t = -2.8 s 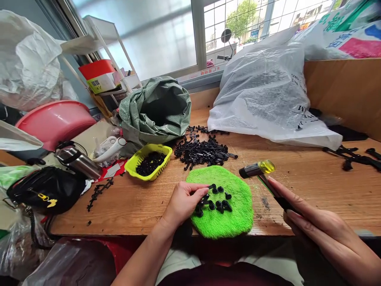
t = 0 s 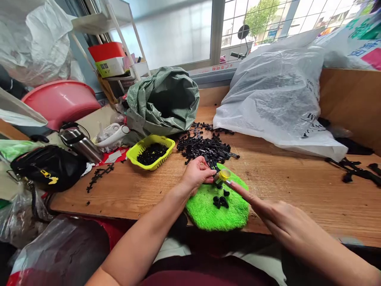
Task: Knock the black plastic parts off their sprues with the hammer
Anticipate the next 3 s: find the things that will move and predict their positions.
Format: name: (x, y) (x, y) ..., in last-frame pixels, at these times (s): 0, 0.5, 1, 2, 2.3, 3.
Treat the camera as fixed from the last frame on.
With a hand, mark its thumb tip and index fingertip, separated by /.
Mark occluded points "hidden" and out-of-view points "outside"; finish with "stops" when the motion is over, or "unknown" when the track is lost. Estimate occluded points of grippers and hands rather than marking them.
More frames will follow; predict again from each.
small hammer with black and yellow head: (229, 183) (266, 186) (303, 189) (305, 193) stops
black plastic sprue: (216, 176) (177, 179) hidden hidden hidden hidden
left hand: (222, 172)/(207, 169) (177, 180)/(172, 170) (97, 245)/(91, 249) (205, 177)/(208, 179) (204, 174)/(206, 178) (218, 187)/(218, 187)

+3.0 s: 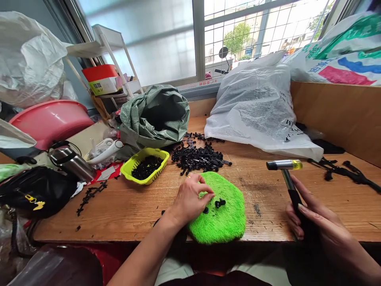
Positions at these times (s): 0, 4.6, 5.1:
small hammer with black and yellow head: (293, 193) hidden (207, 178)
left hand: (214, 195)/(214, 195) (191, 186)/(189, 189) (191, 186)/(188, 188)

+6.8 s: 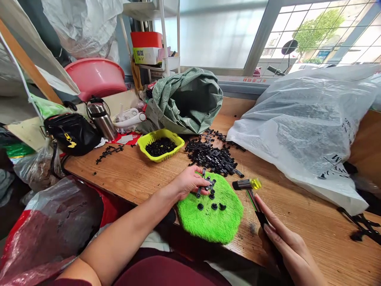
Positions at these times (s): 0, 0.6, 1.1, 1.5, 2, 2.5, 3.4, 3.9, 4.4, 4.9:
small hammer with black and yellow head: hidden (251, 212) (233, 193) (231, 192) (225, 196) (271, 216) (254, 219) (232, 203) (225, 205) (279, 235)
black plastic sprue: (207, 184) (207, 185) (206, 186) (207, 185) (206, 191) (201, 181) (196, 187) (197, 187) (196, 187) (190, 188)
left hand: (214, 184)/(204, 175) (216, 185)/(205, 177) (213, 186)/(203, 177) (215, 185)/(202, 177) (214, 189)/(204, 180) (203, 185)/(198, 177) (202, 192)/(195, 183) (200, 191)/(195, 182) (200, 191)/(194, 182) (191, 194)/(193, 188)

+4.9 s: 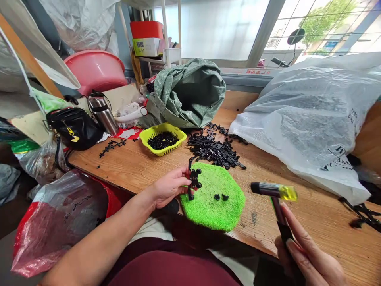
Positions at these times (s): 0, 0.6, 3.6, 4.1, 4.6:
small hammer with black and yellow head: (282, 222) (272, 224) hidden (302, 213) (304, 216)
left hand: (195, 185)/(196, 179) (214, 191)/(218, 191) (172, 144)/(164, 137) (175, 144)/(174, 140) (181, 132)/(172, 136)
right hand: (289, 240)/(285, 208) (279, 238)/(273, 209) unknown

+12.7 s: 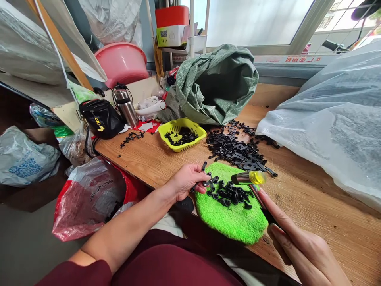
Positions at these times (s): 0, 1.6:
small hammer with black and yellow head: (261, 203) (245, 193)
right hand: (275, 224)/(260, 192) (266, 230)/(242, 196)

